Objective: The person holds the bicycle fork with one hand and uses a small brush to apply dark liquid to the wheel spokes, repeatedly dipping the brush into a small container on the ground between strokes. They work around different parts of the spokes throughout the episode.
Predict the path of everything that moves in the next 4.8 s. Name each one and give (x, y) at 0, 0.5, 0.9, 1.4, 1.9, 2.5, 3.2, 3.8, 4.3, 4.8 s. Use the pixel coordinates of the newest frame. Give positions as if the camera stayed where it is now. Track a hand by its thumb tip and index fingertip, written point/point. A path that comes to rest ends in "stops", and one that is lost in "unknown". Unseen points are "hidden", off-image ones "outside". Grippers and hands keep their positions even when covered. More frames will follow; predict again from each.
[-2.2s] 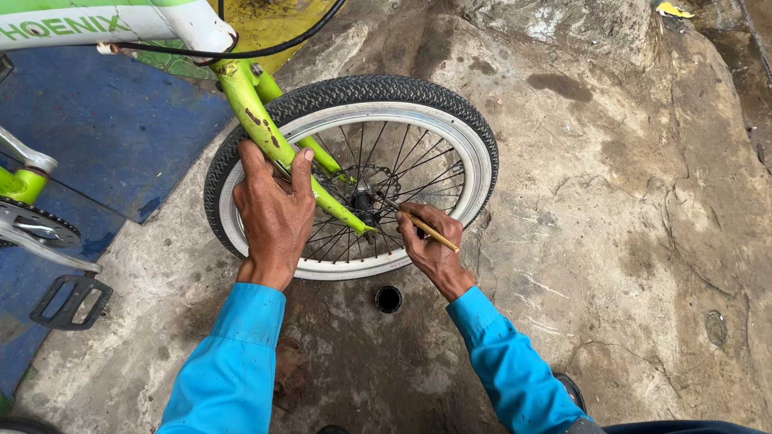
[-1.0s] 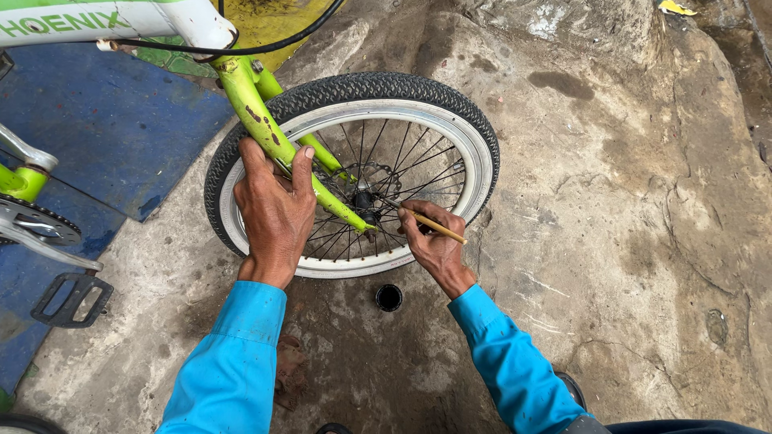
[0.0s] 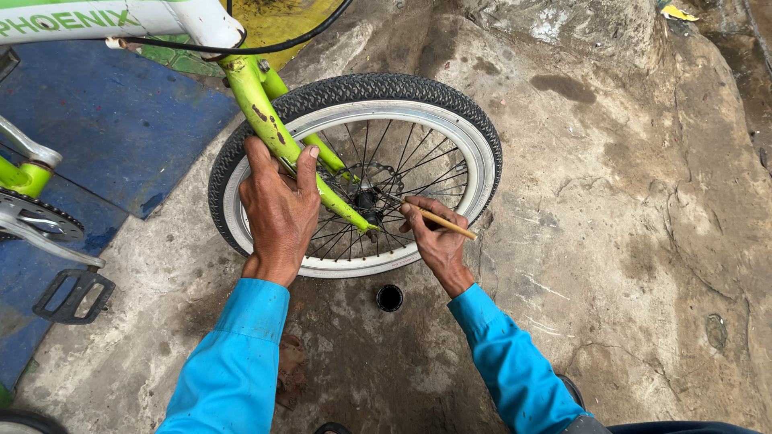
small wooden-handled paintbrush: (431, 216) (432, 213) (447, 209) (456, 211) (476, 203) (484, 222) (432, 249) (429, 246) (470, 232) (444, 250)
right hand: (402, 202)/(402, 191) (404, 198)/(406, 190) (427, 188)/(428, 179) (435, 189)/(438, 178) (460, 181)/(466, 171) (467, 198)/(471, 189) (412, 232)/(415, 224) (408, 229)/(412, 218) (454, 206)/(454, 197) (424, 226)/(425, 218)

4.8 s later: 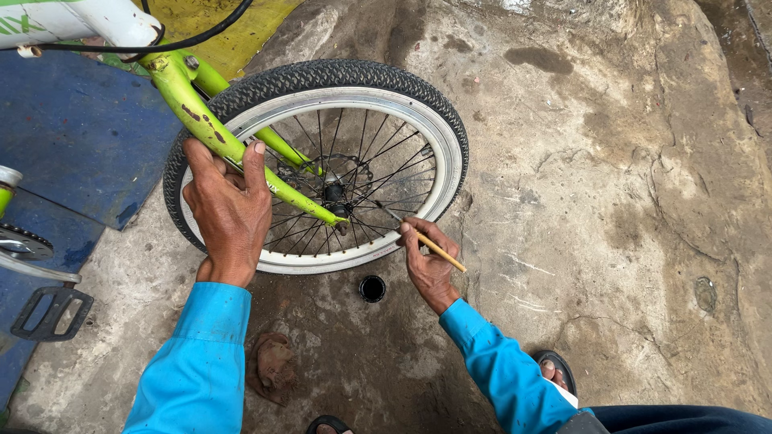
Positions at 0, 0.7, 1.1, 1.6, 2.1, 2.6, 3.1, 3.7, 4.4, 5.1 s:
small wooden-handled paintbrush: (421, 237) (449, 230) (457, 227) (439, 236) (439, 233) (405, 245) (418, 235) (400, 266) (399, 269) (397, 271)
left hand: (261, 145)/(227, 149) (261, 145)/(227, 148) (259, 145)/(227, 148) (260, 143)/(226, 148) (262, 144)/(228, 149) (263, 144)/(227, 149) (266, 144)/(230, 149) (285, 134)/(244, 128) (289, 130)/(238, 117) (285, 130)/(241, 118)
right hand: (399, 214)/(400, 207) (432, 201)/(431, 198) (442, 198)/(442, 196) (419, 209)/(418, 204) (413, 205)/(416, 194) (381, 232)/(382, 221) (391, 222)/(390, 218) (381, 272)/(382, 270) (377, 276)/(381, 274) (374, 277)/(378, 276)

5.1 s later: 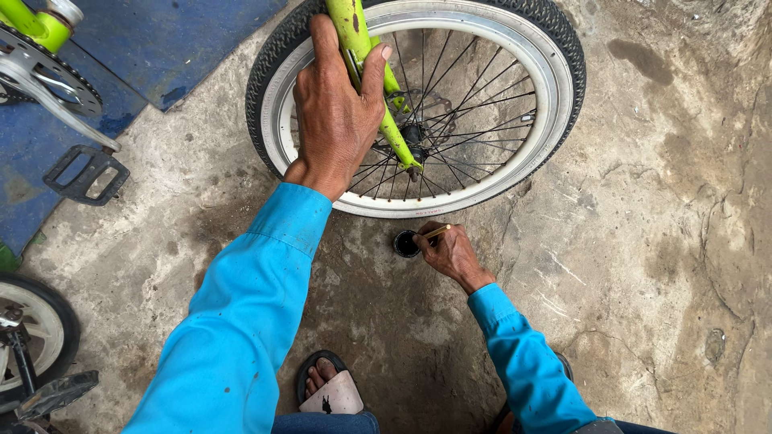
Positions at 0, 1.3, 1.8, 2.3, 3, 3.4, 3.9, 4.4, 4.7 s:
small wooden-handled paintbrush: (431, 234) (475, 191) (461, 195) (462, 191) (471, 186) (467, 189) stops
left hand: (386, 46)/(346, 18) (372, 63)/(335, 55) (371, 63)/(335, 55) (371, 61)/(334, 52) stops
right hand: (407, 233)/(410, 233) (452, 174)/(449, 170) (441, 179)/(441, 173) (445, 175)/(445, 171) (448, 171)/(448, 165) (447, 175)/(445, 171) (442, 176)/(438, 169) stops

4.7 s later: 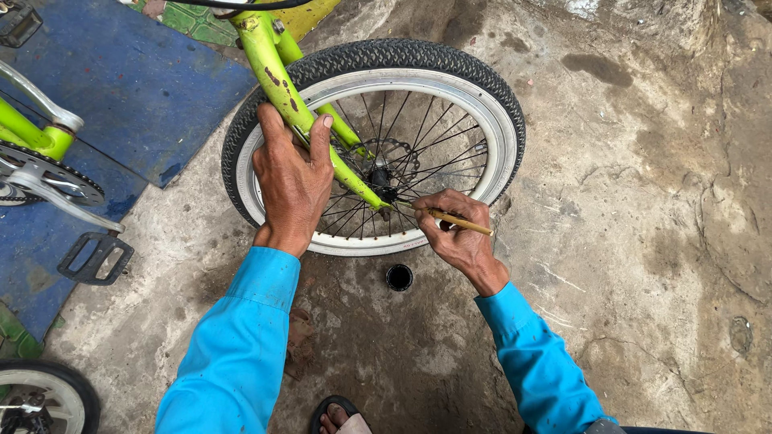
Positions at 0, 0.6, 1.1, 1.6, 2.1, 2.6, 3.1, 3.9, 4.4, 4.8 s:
small wooden-handled paintbrush: (442, 216) (448, 211) (445, 213) (443, 208) (433, 221) (444, 214) (438, 211) (456, 203) (481, 217) (427, 260)
left hand: (329, 119)/(293, 117) (328, 121)/(293, 119) (327, 119)/(291, 119) (330, 122)/(294, 119) (329, 119)/(293, 119) (331, 119)/(295, 118) (331, 118)/(295, 118) (332, 118)/(297, 118) (334, 115)/(299, 112) (346, 110)/(304, 97)
right hand: (422, 212)/(416, 205) (426, 208)/(421, 201) (421, 208)/(420, 203) (423, 196)/(423, 190) (410, 210)/(410, 203) (419, 201)/(418, 196) (416, 203)/(416, 200) (432, 191)/(429, 187) (451, 208)/(447, 210) (409, 266)/(413, 263)

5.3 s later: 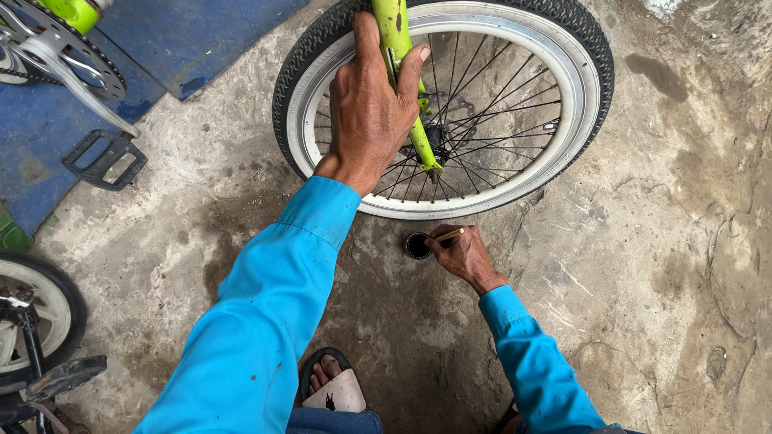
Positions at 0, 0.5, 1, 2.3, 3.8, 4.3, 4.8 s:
small wooden-handled paintbrush: (442, 237) (446, 233) (463, 227) (534, 145) (535, 144) (541, 152) (543, 155)
left hand: (422, 51)/(373, 8) (417, 53)/(372, 23) (404, 62)/(369, 48) (401, 65)/(369, 55) stops
right hand: (424, 238)/(425, 236) (426, 233)/(429, 232) (445, 229)/(443, 228) (517, 132)/(530, 116) (519, 130)/(533, 113) (528, 138)/(542, 123) (531, 138)/(543, 123)

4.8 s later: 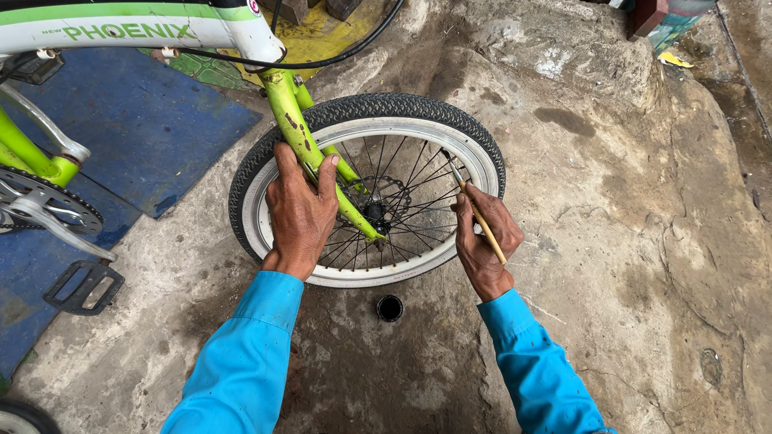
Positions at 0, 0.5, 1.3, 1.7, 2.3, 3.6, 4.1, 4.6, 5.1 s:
small wooden-handled paintbrush: (474, 207) (472, 209) (463, 213) (450, 216) (458, 215) (451, 230) (443, 244) (441, 249) (447, 243)
right hand: (461, 195)/(467, 182) (459, 197)/(466, 184) (448, 203)/(453, 189) (435, 205)/(438, 195) (444, 207)/(448, 197) (431, 218)/(433, 208) (424, 232)/(427, 223) (422, 236)/(425, 229) (431, 230)/(431, 221)

